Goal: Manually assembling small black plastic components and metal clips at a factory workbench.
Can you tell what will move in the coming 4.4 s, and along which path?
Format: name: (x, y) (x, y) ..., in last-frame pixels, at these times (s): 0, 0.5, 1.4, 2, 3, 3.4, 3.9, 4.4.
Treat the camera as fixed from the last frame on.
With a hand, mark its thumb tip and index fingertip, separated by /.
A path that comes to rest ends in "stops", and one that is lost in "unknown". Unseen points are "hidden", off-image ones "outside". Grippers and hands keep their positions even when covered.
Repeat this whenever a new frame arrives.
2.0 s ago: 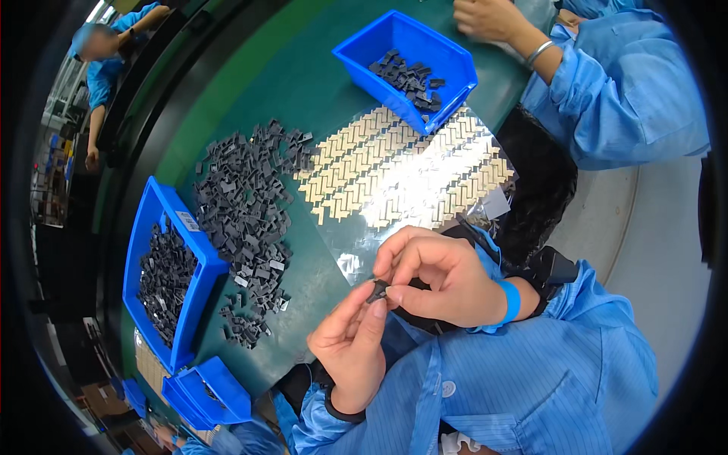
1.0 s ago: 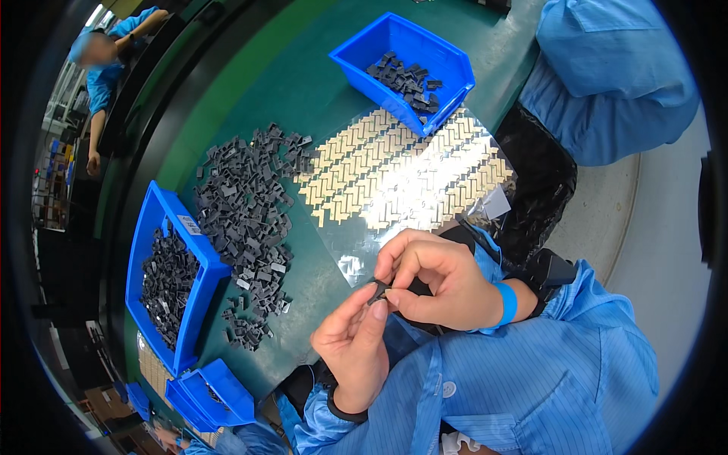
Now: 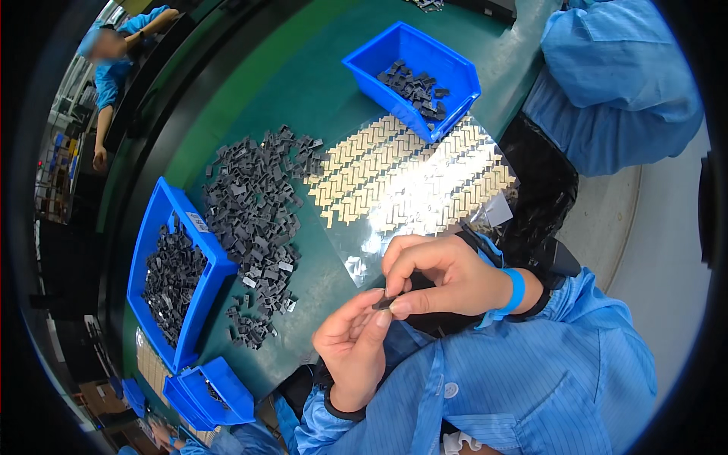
small black plastic part: (383, 304) (389, 310) (386, 296) (372, 287) hidden hidden hidden hidden
L-shaped adhesive strip with tan backing: hidden hidden hidden hidden hidden (383, 228) (402, 257) (401, 297)
left hand: (382, 320)/(371, 293) (394, 319)/(384, 283) (378, 313)/(385, 291) (354, 304)/(370, 287) (376, 250)/(376, 207) (377, 240)/(375, 205) (389, 274)/(389, 245) (404, 320)/(407, 304)
right hand: (399, 318)/(396, 302) (401, 317)/(403, 310) (396, 305)/(406, 298) (406, 288)/(423, 276) (400, 246)/(389, 222) (393, 233)/(390, 219) (427, 263)/(422, 257) (416, 321)/(411, 308)

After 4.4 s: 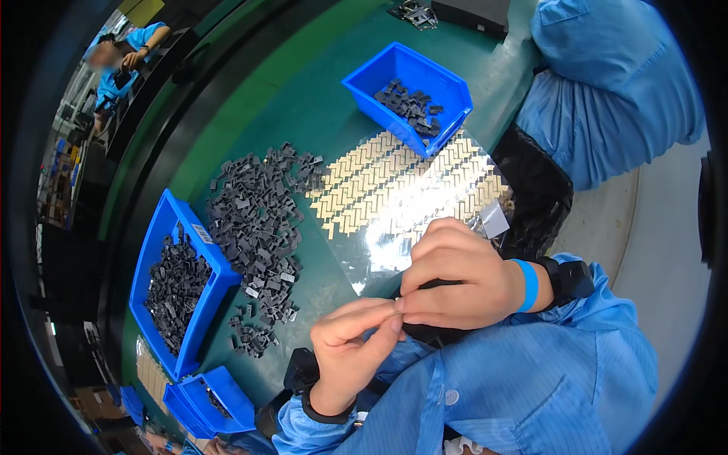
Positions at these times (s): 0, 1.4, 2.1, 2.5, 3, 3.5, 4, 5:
L-shaped adhesive strip with tan backing: (398, 304) (431, 309) (440, 300) (431, 311) (411, 308) (422, 304) (405, 327) (405, 263)
left hand: (401, 327)/(404, 311) (428, 324)/(430, 313) (438, 314)/(447, 307) (422, 320)/(427, 308) (403, 319)/(403, 310) (407, 314)/(421, 305) (413, 340)/(402, 338) (298, 286)/(281, 272)
right hand: (412, 326)/(407, 313) (453, 318)/(452, 306) (491, 286)/(489, 274) (443, 319)/(440, 312) (427, 322)/(422, 313) (435, 315)/(438, 313) (515, 235)/(518, 233) (420, 271)/(423, 271)

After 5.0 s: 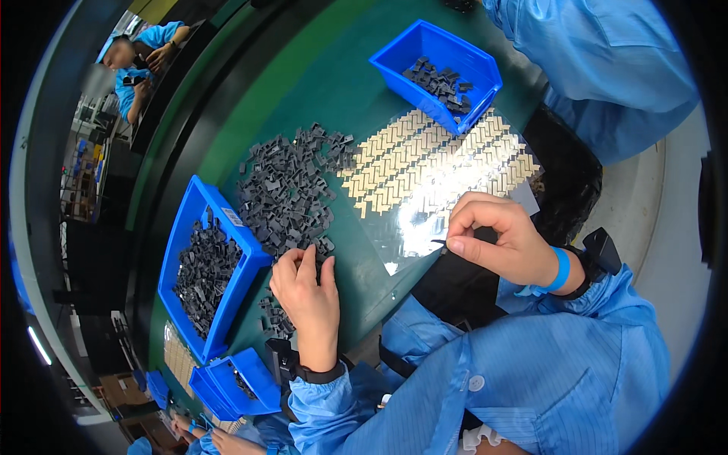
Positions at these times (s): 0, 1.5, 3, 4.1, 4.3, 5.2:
small black plastic part: hidden (429, 294) (418, 284) (418, 283) (417, 285) (425, 305)
L-shaped adhesive strip with tan backing: (439, 241) (434, 287) hidden hidden hidden hidden
left hand: (330, 265)/(312, 252) (411, 308)/(422, 283) (419, 302)/(406, 277) (411, 299)/(407, 278) (409, 302)/(405, 283) (428, 317)/(409, 266)
right hand: (454, 249)/(456, 249) (431, 313)/(430, 273) (432, 289)/(436, 284) (429, 294)/(438, 287) (429, 295)/(436, 284) (441, 312)/(440, 306)

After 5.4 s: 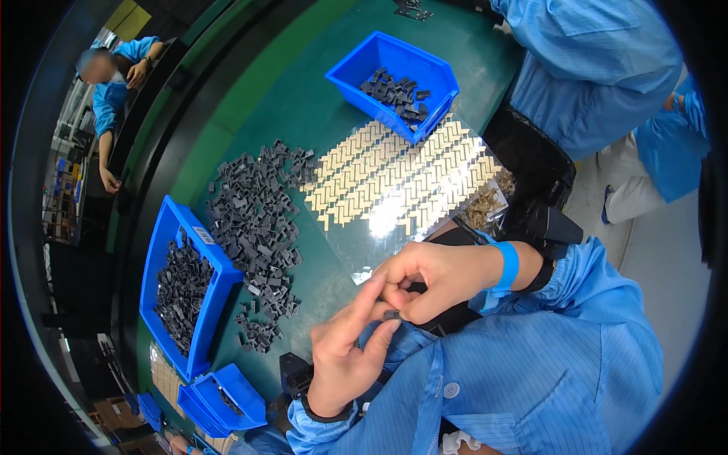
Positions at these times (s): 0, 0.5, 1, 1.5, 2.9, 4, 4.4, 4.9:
small black plastic part: (391, 315) (390, 305) (393, 299) hidden hidden hidden hidden hidden
L-shaped adhesive strip with tan backing: hidden hidden hidden hidden (404, 238) (396, 287) (401, 291) (406, 283)
left hand: (399, 326)/(376, 275) (383, 318)/(387, 293) (380, 315)/(387, 298) (149, 333)/(130, 321) (399, 263)/(394, 238) (389, 298)/(400, 287) (404, 303)/(403, 293) (399, 294)/(413, 290)
right hand: (409, 321)/(415, 314) (388, 306)/(406, 304) (393, 317)/(410, 287) (425, 230)/(431, 217) (417, 255)/(420, 244) (409, 292)/(412, 280) (413, 298)/(418, 289) (461, 258)/(460, 247)

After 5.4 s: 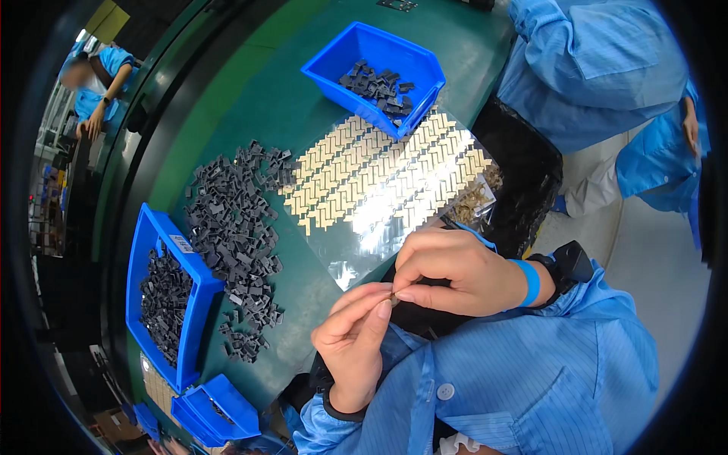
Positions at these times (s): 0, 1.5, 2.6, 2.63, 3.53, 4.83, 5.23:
small black plastic part: hidden hidden hidden hidden (405, 300) (387, 295) (389, 293)
L-shaped adhesive strip with tan backing: (392, 296) (404, 311) (378, 286) (379, 287) (423, 298) (399, 281) hidden
left hand: (381, 307)/(385, 295) (389, 332)/(406, 327) (255, 265)/(253, 256) (254, 266)/(251, 256) (390, 306)/(392, 285) (387, 315)/(374, 289) (394, 313)/(378, 289)
right hand: (408, 300)/(406, 291) (418, 312)/(415, 306) (396, 293)/(398, 286) (396, 293)/(398, 286) (424, 319)/(417, 283) (413, 290)/(410, 279) (405, 291)/(406, 290)

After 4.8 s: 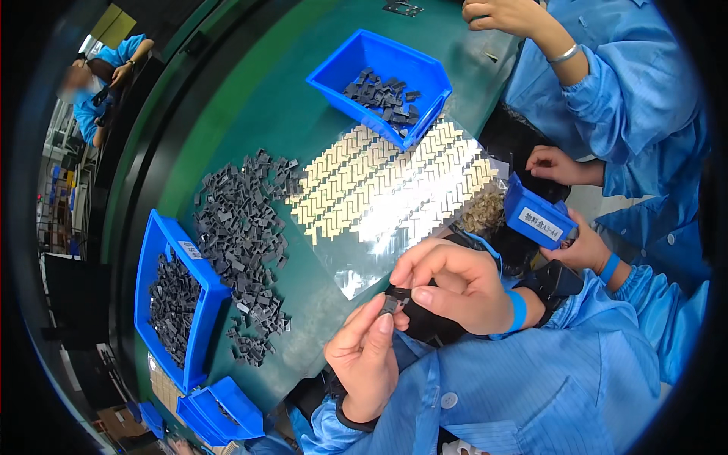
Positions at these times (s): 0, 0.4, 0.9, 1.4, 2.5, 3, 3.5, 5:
small black plastic part: (390, 306) (392, 304) (392, 306) (390, 308) (393, 306) (394, 307) (393, 319) (350, 341)
left hand: (390, 325)/(378, 300) (397, 323)/(381, 300) (396, 323)/(382, 300) (395, 325)/(381, 302) (386, 324)/(382, 304) (389, 325)/(381, 309) (398, 332)/(376, 296) (332, 354)/(337, 332)
right hand: (415, 303)/(412, 291) (407, 304)/(409, 302) (404, 309)/(412, 303) (402, 312)/(413, 306) (400, 320)/(411, 313) (400, 320)/(410, 309) (412, 330)/(407, 317) (409, 312)/(427, 283)

